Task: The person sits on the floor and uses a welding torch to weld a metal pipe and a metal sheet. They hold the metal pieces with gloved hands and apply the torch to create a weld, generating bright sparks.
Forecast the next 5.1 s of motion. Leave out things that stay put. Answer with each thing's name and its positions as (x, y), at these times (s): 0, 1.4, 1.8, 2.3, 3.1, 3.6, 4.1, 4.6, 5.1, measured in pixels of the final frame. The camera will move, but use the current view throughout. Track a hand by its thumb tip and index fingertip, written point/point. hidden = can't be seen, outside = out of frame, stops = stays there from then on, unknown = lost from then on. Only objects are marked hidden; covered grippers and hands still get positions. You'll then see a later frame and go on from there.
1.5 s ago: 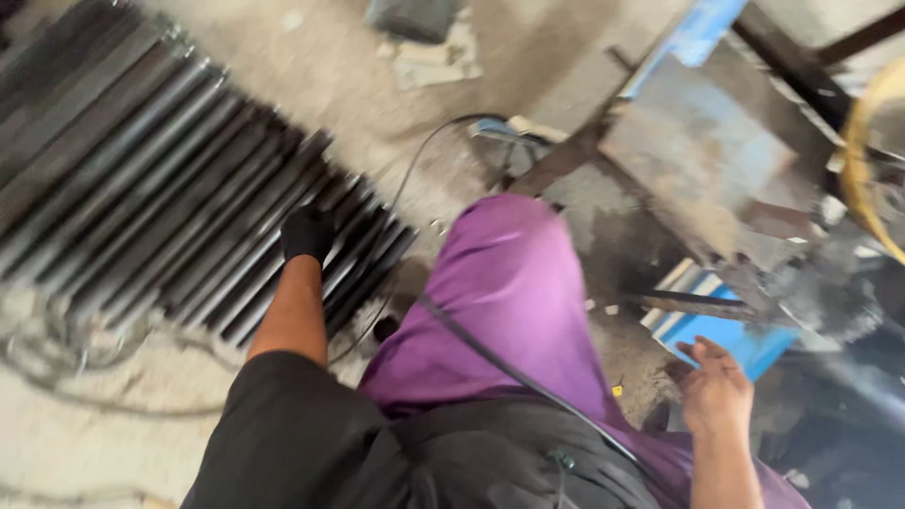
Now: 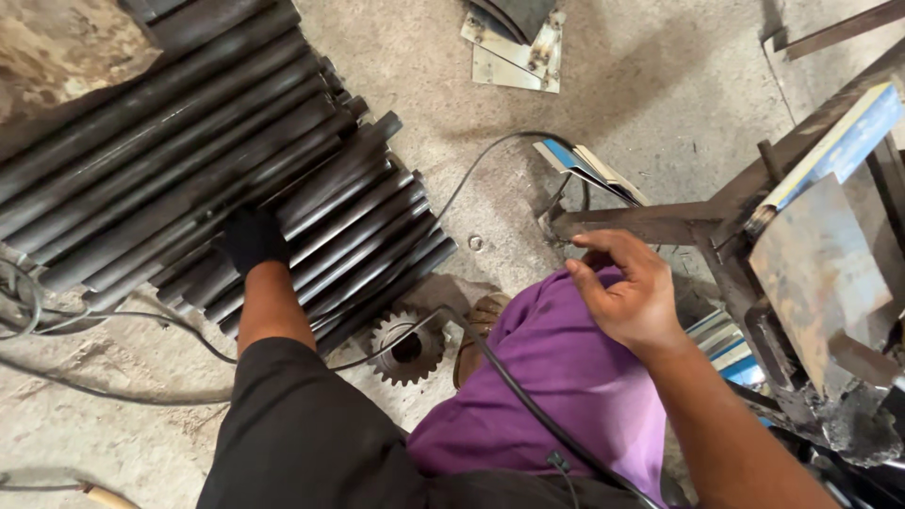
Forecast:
dark steel pipe: (254, 209) (746, 95) (830, 127) (732, 221) (776, 287) (777, 308) (769, 305) (795, 274) (795, 227)
left hand: (273, 216)/(264, 210) (751, 230)/(741, 159) (755, 281)/(781, 219) (742, 265)/(753, 243) (780, 345)/(806, 313) (779, 350)/(800, 323) (775, 340)/(793, 315) (802, 320)/(812, 297) (781, 304)/(799, 265)
right hand: (573, 261)/(579, 240) outside outside outside outside outside outside/(800, 502) outside outside

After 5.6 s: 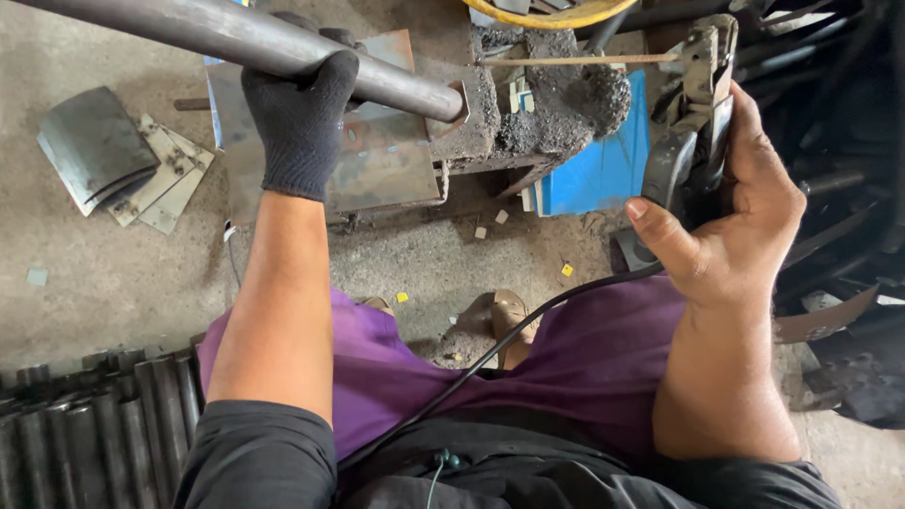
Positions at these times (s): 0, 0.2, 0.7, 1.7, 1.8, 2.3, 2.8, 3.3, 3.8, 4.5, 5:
dark steel pipe: (262, 42) (267, 44) (282, 49) (305, 59) (304, 60) (305, 61) (309, 67) (311, 69) (311, 64) (314, 65) (398, 75)
welding electrode holder with rod: (693, 130) (681, 130) (666, 131) (659, 133) (658, 133) (625, 156) (607, 165) (652, 128) (593, 184) (598, 179) (586, 171)
left hand: (350, 65)/(312, 34) (352, 62)/(319, 39) (350, 58)/(320, 44) (353, 56)/(307, 42) (352, 54)/(305, 39) (356, 53)/(307, 40) (360, 53)/(340, 63) (362, 53)/(336, 51) (359, 53)/(321, 45) (364, 50)/(338, 51) (360, 56)/(349, 61)
right hand: (626, 201)/(705, 75) (619, 201)/(699, 77) (601, 198)/(678, 85) (601, 193)/(667, 86) (599, 194)/(665, 90) (573, 215)/(658, 116) (566, 227)/(634, 128) (598, 186)/(639, 129) (553, 244)/(608, 144) (548, 243)/(613, 147) (542, 229)/(605, 139)

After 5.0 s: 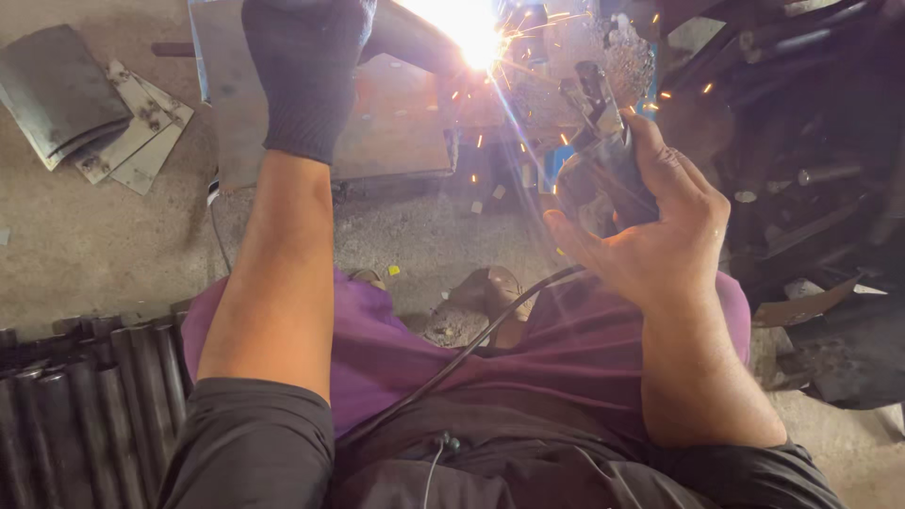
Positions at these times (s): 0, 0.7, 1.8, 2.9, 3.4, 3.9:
dark steel pipe: (396, 28) (400, 35) hidden (401, 32) (382, 17) (362, 1)
welding electrode holder with rod: (604, 148) (630, 143) (625, 140) (645, 132) (665, 141) (685, 151)
left hand: (355, 1)/(341, 7) outside outside outside (365, 5)/(337, 2) outside
right hand: (551, 208)/(628, 116) (563, 202)/(649, 113) (564, 213)/(616, 139) (576, 207)/(653, 117) (569, 202)/(657, 105) (608, 198)/(690, 120)

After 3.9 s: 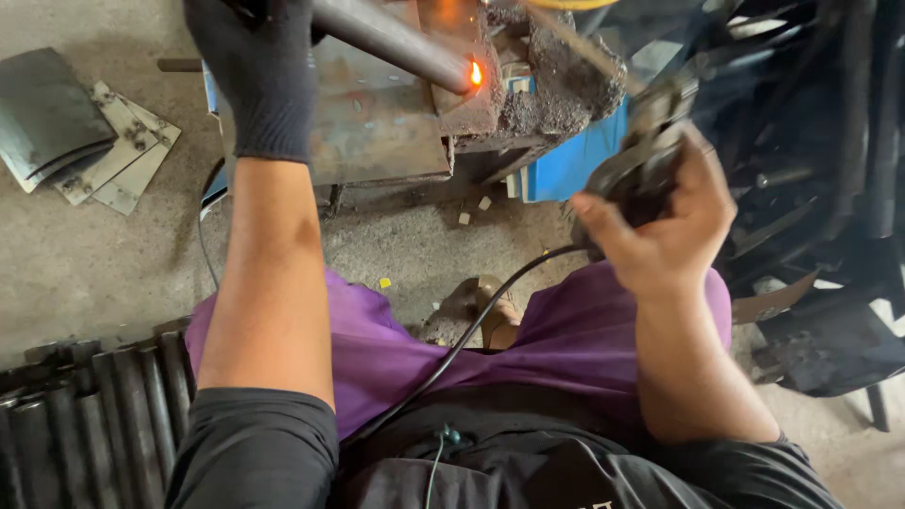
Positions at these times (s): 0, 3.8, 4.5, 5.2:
dark steel pipe: (339, 14) hidden (411, 27) (488, 24)
welding electrode holder with rod: (643, 153) (518, 217) (688, 176) (573, 207)
curved rectangular steel sheet: (356, 102) (356, 102) (356, 102) (295, 31)
right hand: (578, 196)/(646, 125) (493, 246)/(524, 182) (655, 184)/(702, 142) (532, 223)/(584, 174)

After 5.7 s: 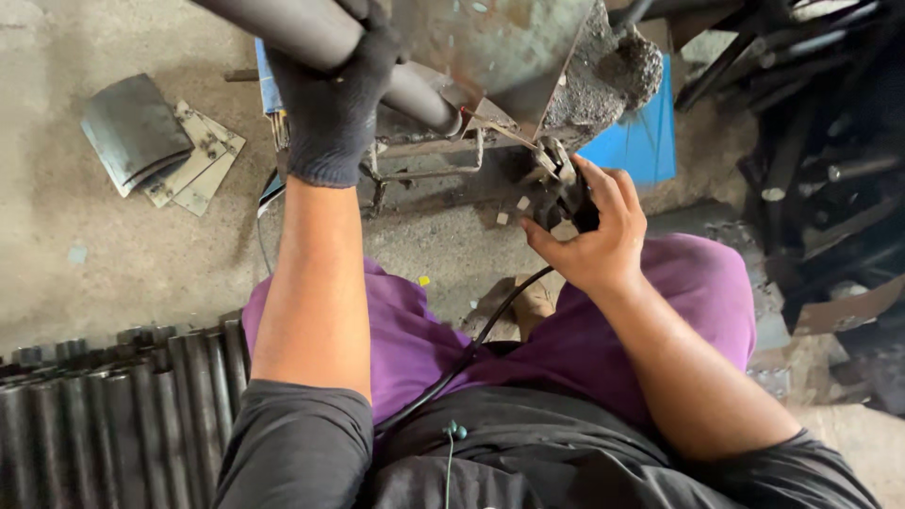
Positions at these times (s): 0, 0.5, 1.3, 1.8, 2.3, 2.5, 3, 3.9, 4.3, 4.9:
dark steel pipe: (318, 31) (301, 35) (300, 41) (300, 36) (285, 39) (283, 37) (289, 34) outside outside (413, 55)
welding electrode holder with rod: (566, 187) (568, 186) (567, 186) (559, 188) (561, 187) (556, 188) (550, 193) (806, 264) (727, 273) hidden
curved rectangular steel sheet: (492, 45) (484, 49) (479, 68) (498, 65) (473, 65) (485, 64) (492, 63) outside outside (552, 200)
left hand: (393, 23)/(363, 5) (363, 15)/(345, 11) (363, 14)/(336, 13) (361, 7)/(334, 4) (335, 26)/outside (331, 18)/outside (343, 19)/outside (276, 7)/outside outside (466, 106)/(449, 63)
right hand: (530, 218)/(576, 156) (528, 213)/(575, 153) (529, 216)/(578, 155) (521, 217)/(569, 157) (524, 216)/(572, 156) (519, 216)/(565, 157) (517, 223)/(560, 159) (860, 270)/(824, 259) (719, 278)/(703, 275) (873, 140)/(859, 154)

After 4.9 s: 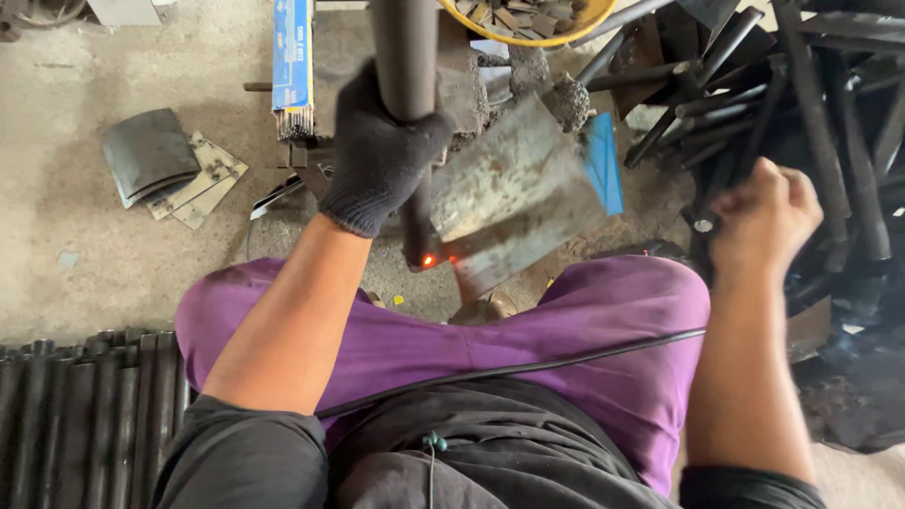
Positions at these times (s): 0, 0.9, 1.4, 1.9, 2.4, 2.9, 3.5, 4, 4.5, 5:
dark steel pipe: (407, 85) (426, 287) (429, 281) (439, 278) (436, 274) (437, 266) (436, 262) (442, 256) (439, 261) (433, 258)
curved rectangular steel sheet: (512, 195) (414, 257) (415, 252) (428, 257) (425, 257) (427, 251) (424, 240) (427, 239) (422, 246) (421, 245)
left hand: (444, 121)/(432, 92) (430, 290)/(433, 296) (431, 289)/(438, 289) (469, 337)/(436, 317) (462, 327)/(439, 315) (466, 328)/(443, 319) (460, 286)/(443, 278) (466, 280)/(443, 266) (469, 293)/(452, 286) (467, 333)/(464, 267)
right hand: (761, 168)/(755, 181) (533, 223)/(538, 215) (528, 220)/(532, 210) (527, 214)/(530, 203) (534, 230)/(537, 222) (521, 222)/(524, 213) (524, 220)/(528, 213) (525, 223)/(528, 216) (527, 231)/(531, 223) (523, 248)/(525, 233)

